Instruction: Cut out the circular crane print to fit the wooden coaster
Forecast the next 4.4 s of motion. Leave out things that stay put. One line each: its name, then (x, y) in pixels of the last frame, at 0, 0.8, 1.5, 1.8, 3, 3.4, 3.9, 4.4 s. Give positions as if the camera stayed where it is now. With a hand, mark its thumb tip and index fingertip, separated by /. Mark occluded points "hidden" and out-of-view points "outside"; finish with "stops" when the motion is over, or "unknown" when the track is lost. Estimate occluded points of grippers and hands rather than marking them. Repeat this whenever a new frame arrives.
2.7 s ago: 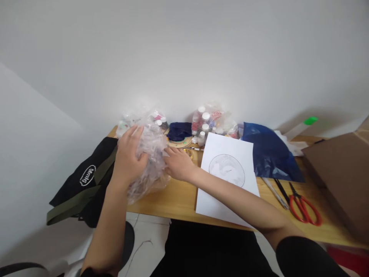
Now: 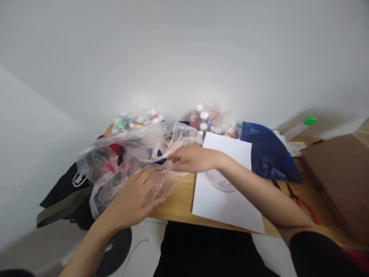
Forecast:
translucent plastic bag of craft supplies: (138, 163) (150, 159) (143, 160) (147, 163) (144, 170) (148, 166) (153, 171) (148, 180)
left hand: (160, 193)/(167, 175) (165, 168)/(165, 149) (144, 149)/(147, 140) (171, 173)/(168, 152) (140, 186)/(143, 170) (147, 207)/(157, 186) (182, 215)/(186, 201) (129, 201)/(128, 200)
right hand: (170, 169)/(166, 163) (198, 155)/(177, 145) (201, 155)/(178, 141) (197, 155)/(178, 143) (166, 182)/(160, 183) (171, 167)/(167, 170) (181, 155)/(173, 155) (181, 181)/(172, 179)

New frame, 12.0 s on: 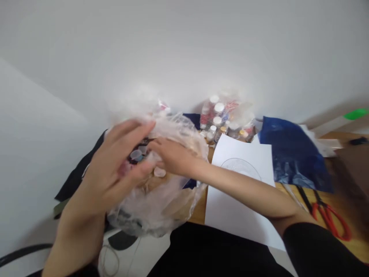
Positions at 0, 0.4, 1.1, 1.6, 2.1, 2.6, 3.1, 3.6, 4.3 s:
translucent plastic bag of craft supplies: (160, 175) (158, 170) (158, 162) (166, 180) (163, 181) (152, 175) (170, 176) (191, 176) (191, 176)
small clear plastic cup with hinged lid: hidden hidden (194, 145) hidden hidden hidden (242, 182) (281, 186) (312, 187)
left hand: (149, 160)/(158, 123) (153, 141)/(153, 112) (114, 131)/(118, 116) (151, 187)/(157, 180) (145, 187)/(153, 179) (188, 202)/(191, 174) unknown
right hand: (156, 161)/(148, 151) (179, 139)/(175, 126) (194, 150)/(193, 138) (196, 184)/(187, 179) (194, 188)/(181, 177) (186, 209)/(179, 203) (244, 191)/(238, 174) (288, 195)/(289, 172) (314, 196)/(320, 180)

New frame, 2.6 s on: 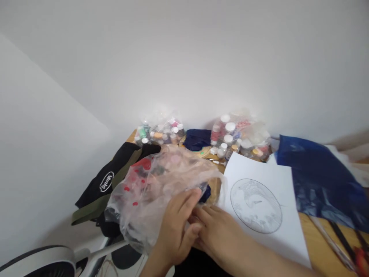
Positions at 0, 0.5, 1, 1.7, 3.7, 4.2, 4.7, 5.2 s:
translucent plastic bag of craft supplies: (161, 192) (170, 192) (179, 191) stops
small clear plastic cup with hinged lid: hidden (257, 209) (306, 220) (346, 228) (291, 216) (334, 226) outside outside
right hand: (193, 233)/(187, 225) (259, 220)/(251, 199) (314, 234)/(313, 204) (351, 241)/(356, 220) outside outside outside outside

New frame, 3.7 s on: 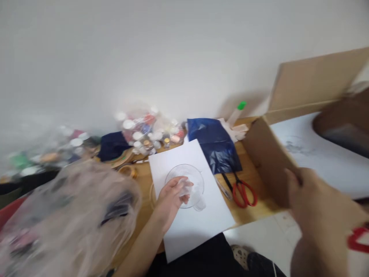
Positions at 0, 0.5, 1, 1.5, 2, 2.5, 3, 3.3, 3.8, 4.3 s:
small clear plastic cup with hinged lid: (184, 188) (204, 183) (224, 192) (232, 219) (212, 224) (191, 215) (193, 225) (197, 235) (193, 232) (224, 231)
small clear plastic cup with hinged lid: hidden hidden hidden (242, 218) (291, 237) (304, 246) (257, 216) (252, 211) (239, 198) (240, 198)
open cardboard box with papers: (311, 146) (346, 149) (339, 160) stops
left hand: (183, 182)/(186, 179) (202, 176)/(202, 171) (225, 187)/(223, 177) (251, 236)/(249, 213) (215, 218)/(218, 206) (186, 204)/(197, 203) (192, 211)/(203, 213) (199, 221)/(207, 223) (195, 222)/(200, 222) (236, 227)/(237, 232)
right hand: (288, 170)/(291, 183) (294, 172)/(294, 180) (234, 212)/(235, 188) (238, 236)/(238, 208) (297, 264)/(293, 227) (316, 258)/(307, 235) (250, 218)/(253, 209) (247, 214)/(249, 204) (240, 203)/(240, 192) (340, 189)/(326, 173)

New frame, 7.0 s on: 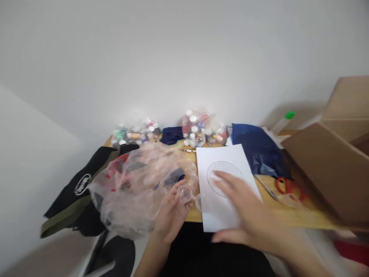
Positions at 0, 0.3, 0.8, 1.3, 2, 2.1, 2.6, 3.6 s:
translucent plastic bag of craft supplies: (141, 186) (141, 186) (141, 186) (141, 186) (151, 182) (150, 180) (136, 186) (148, 189)
small clear plastic cup with hinged lid: (184, 194) (201, 195) (277, 174) (279, 180) (262, 185) (262, 185) (249, 182) hidden
left hand: (181, 194)/(185, 182) (199, 196)/(199, 181) (202, 186)/(207, 181) (191, 200)/(197, 196) (134, 161)/(137, 148) (120, 157)/(123, 143) (82, 177)/(78, 159) (168, 203)/(172, 195)
right hand: (202, 240)/(200, 184) (201, 206)/(197, 189) (283, 169)/(278, 180) (279, 178)/(283, 192) (263, 184)/(268, 195) (263, 183)/(266, 194) (253, 177)/(253, 190) (174, 183)/(179, 188)

